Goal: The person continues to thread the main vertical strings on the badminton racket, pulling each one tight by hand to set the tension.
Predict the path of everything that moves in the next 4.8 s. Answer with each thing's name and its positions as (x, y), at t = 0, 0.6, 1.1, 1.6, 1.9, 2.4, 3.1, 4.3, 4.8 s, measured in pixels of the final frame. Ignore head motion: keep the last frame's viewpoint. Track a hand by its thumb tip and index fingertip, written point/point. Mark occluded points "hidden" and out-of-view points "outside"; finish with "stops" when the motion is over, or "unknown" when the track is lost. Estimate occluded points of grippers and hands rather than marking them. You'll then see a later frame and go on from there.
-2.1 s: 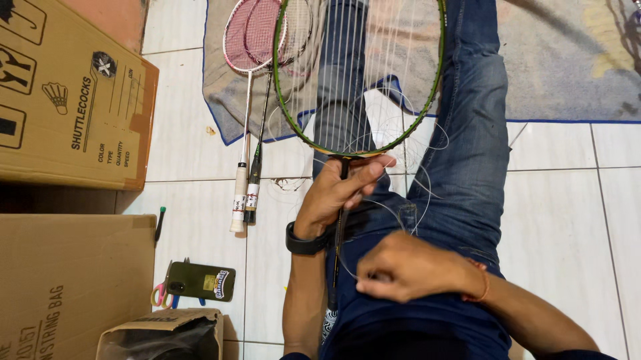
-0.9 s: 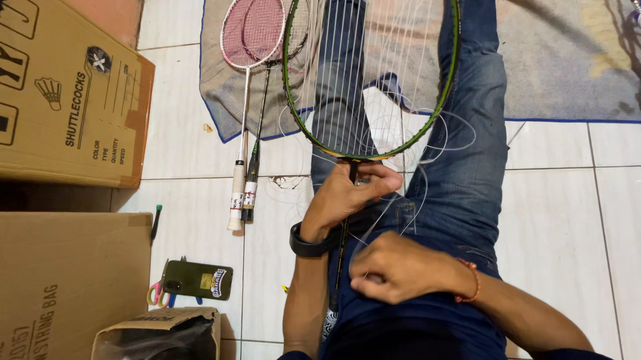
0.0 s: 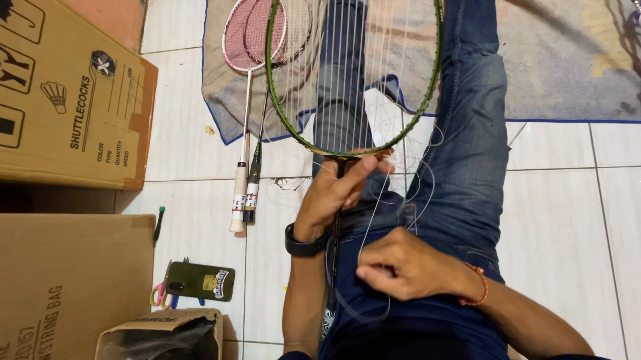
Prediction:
green and black badminton racket: (353, 85) (361, 89) (393, 87) (379, 86) (365, 85) (366, 88) (362, 89) (392, 92) (392, 92)
white racket string: (393, 200) (394, 183) (413, 177) (413, 179) (403, 182) (404, 172) (405, 173) (413, 181) (410, 180)
left hand: (374, 156)/(390, 160) (390, 191)/(388, 184) (403, 163)/(420, 152) (397, 160)/(412, 158) (384, 163)/(393, 163) (396, 173)/(395, 172) (387, 172)/(387, 163) (409, 190)/(410, 172) (403, 185)/(407, 174)
right hand: (358, 269)/(379, 279) (396, 179)/(386, 185) (400, 194)/(403, 214) (397, 209)/(412, 231) (386, 223)/(399, 239) (402, 158)/(404, 166) (422, 152)/(414, 154) (420, 172)/(419, 167) (418, 170)/(419, 165)

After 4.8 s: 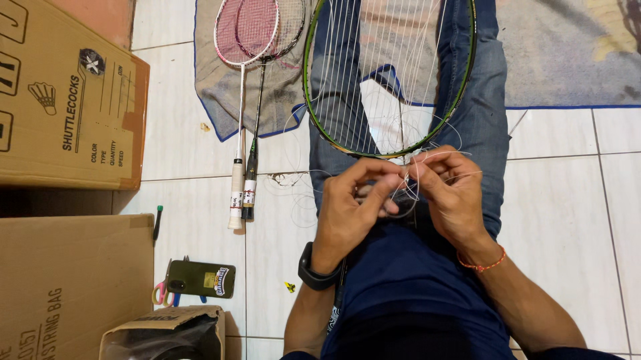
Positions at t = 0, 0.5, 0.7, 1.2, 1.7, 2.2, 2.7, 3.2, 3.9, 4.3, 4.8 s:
green and black badminton racket: (386, 85) (382, 85) (384, 85) (388, 85) (385, 86) (383, 87) (383, 86) (387, 86) (379, 86) (377, 83) (332, 83)
white racket string: (407, 175) (407, 172) (406, 172) (398, 167) (407, 167) (404, 168) (403, 169) (405, 167) (413, 181) (426, 159) (426, 162)
left hand: (399, 181)/(402, 169) (401, 179)/(400, 165) (404, 178)/(402, 164) (393, 170)/(388, 159) (395, 170)/(401, 160) (397, 170)/(403, 161) (394, 168)/(403, 158) (370, 152)/(375, 151) (345, 141)/(342, 129) (379, 156)/(378, 157) (333, 160)/(369, 160)
right hand: (415, 165)/(416, 159) (415, 164)/(417, 156) (411, 165)/(414, 156) (406, 171)/(404, 158) (411, 168)/(413, 155) (409, 171)/(410, 156) (407, 171)/(410, 162) (409, 164)/(407, 158) (420, 172)/(410, 169) (446, 142)/(432, 137) (453, 168)/(447, 181)

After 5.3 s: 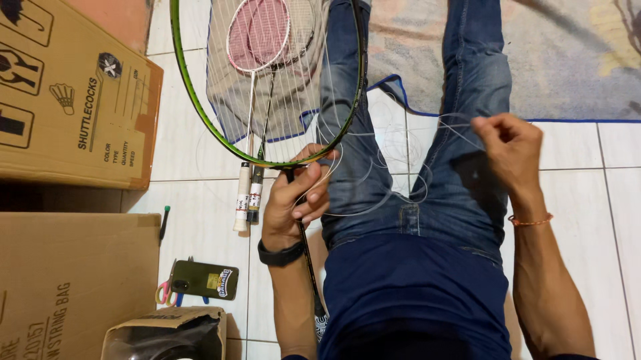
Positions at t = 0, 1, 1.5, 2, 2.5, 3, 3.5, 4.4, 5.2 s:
green and black badminton racket: (272, 88) (272, 88) (268, 90) (362, 114) (387, 102) (301, 37) (339, 21) (355, 37) (353, 42)
white racket string: (406, 160) (393, 158) (408, 152) (428, 180) (442, 174) (468, 150) (467, 184) (430, 154) (422, 143)
left hand: (320, 167)/(338, 156) (326, 178)/(348, 163) (328, 175)/(350, 168) (371, 187)/(392, 185) (392, 169)/(413, 165) (340, 144)/(357, 141) (376, 169)/(403, 161) (372, 166)/(385, 193) (378, 162)/(389, 155)
right hand: (474, 121)/(477, 128) (455, 126)/(457, 143) (469, 124)/(486, 147) (454, 168)/(462, 193) (521, 171)/(515, 171) (523, 135)/(542, 169) (496, 212)/(475, 205) (461, 154)/(475, 185) (460, 143)/(454, 134)

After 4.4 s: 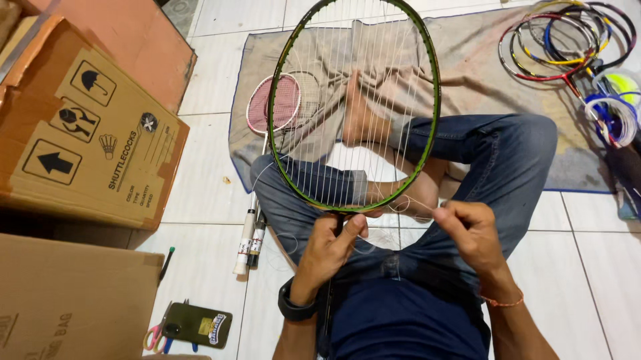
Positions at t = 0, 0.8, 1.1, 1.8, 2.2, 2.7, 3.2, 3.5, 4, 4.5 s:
green and black badminton racket: (353, 118) (351, 121) (355, 124) (361, 132) (360, 134) (380, 139) (386, 140) (386, 140) (381, 142) (364, 139)
white racket string: (413, 206) (404, 195) (396, 203) (401, 218) (398, 235) (403, 238) (403, 233) (406, 232) (419, 226) (399, 238)
left hand: (364, 210)/(374, 233) (368, 207)/(377, 203) (377, 214)/(385, 224) (382, 244)/(376, 255) (385, 232)/(385, 234) (392, 223)/(396, 217) (400, 231)/(403, 226) (386, 205)/(386, 227) (394, 211)/(391, 213) (386, 202)/(387, 200)
right hand: (437, 207)/(451, 233) (433, 196)/(428, 190) (402, 206)/(392, 208) (407, 219)/(400, 218) (409, 240)/(398, 249) (369, 281)/(383, 291) (410, 217)/(397, 214) (402, 234)/(406, 236) (429, 214)/(420, 209) (394, 233)/(395, 230)

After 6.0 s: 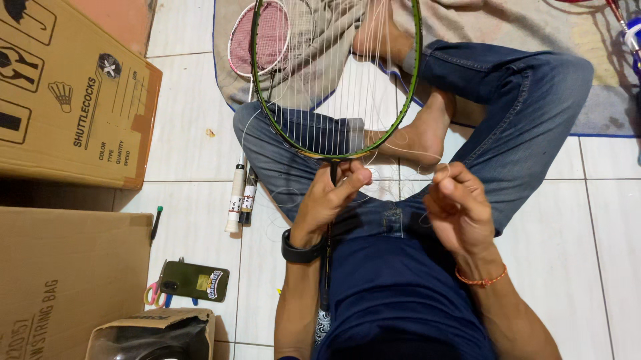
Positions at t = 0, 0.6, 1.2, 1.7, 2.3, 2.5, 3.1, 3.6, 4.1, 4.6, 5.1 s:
green and black badminton racket: (335, 85) (351, 81) (307, 93) (248, 81) (343, 66) (345, 64) (354, 77) (350, 113) (317, 120) (331, 123) (337, 125)
white racket string: (411, 160) (377, 217) (405, 160) (385, 151) (397, 177) (405, 158) (391, 179) (382, 193) (353, 196) (391, 187) (401, 191)
left hand: (371, 171)/(371, 178) (364, 157)/(377, 167) (336, 169)/(358, 168) (285, 176)/(305, 178) (369, 169)/(383, 143) (366, 173)/(379, 136) (372, 171)/(388, 148) (380, 193)/(378, 196) (351, 191)/(348, 197) (349, 204)/(364, 203) (352, 216)/(364, 214)
right hand: (443, 185)/(434, 180) (389, 230)/(384, 227) (427, 125)/(427, 121) (395, 170)/(408, 183) (411, 165)/(387, 159) (412, 153)/(404, 161) (377, 193)/(390, 212) (379, 202)/(374, 153) (350, 210)/(342, 173) (401, 195)/(399, 191) (407, 196)/(407, 202)

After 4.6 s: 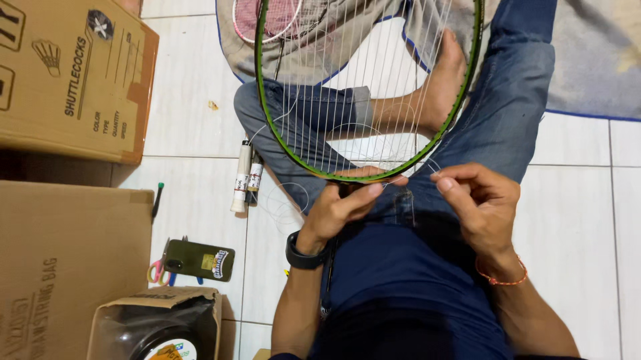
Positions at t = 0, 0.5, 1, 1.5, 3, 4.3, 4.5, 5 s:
green and black badminton racket: (366, 95) (366, 98) (378, 101) (383, 106) (363, 103) (379, 108) (380, 107) (414, 92)
white racket string: (426, 170) (437, 175) (426, 170) (456, 155) (529, 54) (442, 166) (441, 168) (454, 174)
left hand: (383, 187)/(398, 186) (380, 200)/(391, 198) (386, 204)/(396, 206) (390, 227)/(395, 232) (381, 229)/(384, 225) (387, 211)/(394, 214) (386, 212)/(394, 214) (405, 207)/(426, 156)
right hand: (437, 179)/(434, 174) (445, 180)/(443, 187) (435, 171)/(426, 166) (481, 139)/(477, 138) (561, 41)/(585, 28) (449, 159)/(449, 152) (448, 163)/(448, 155) (472, 170)/(467, 172)

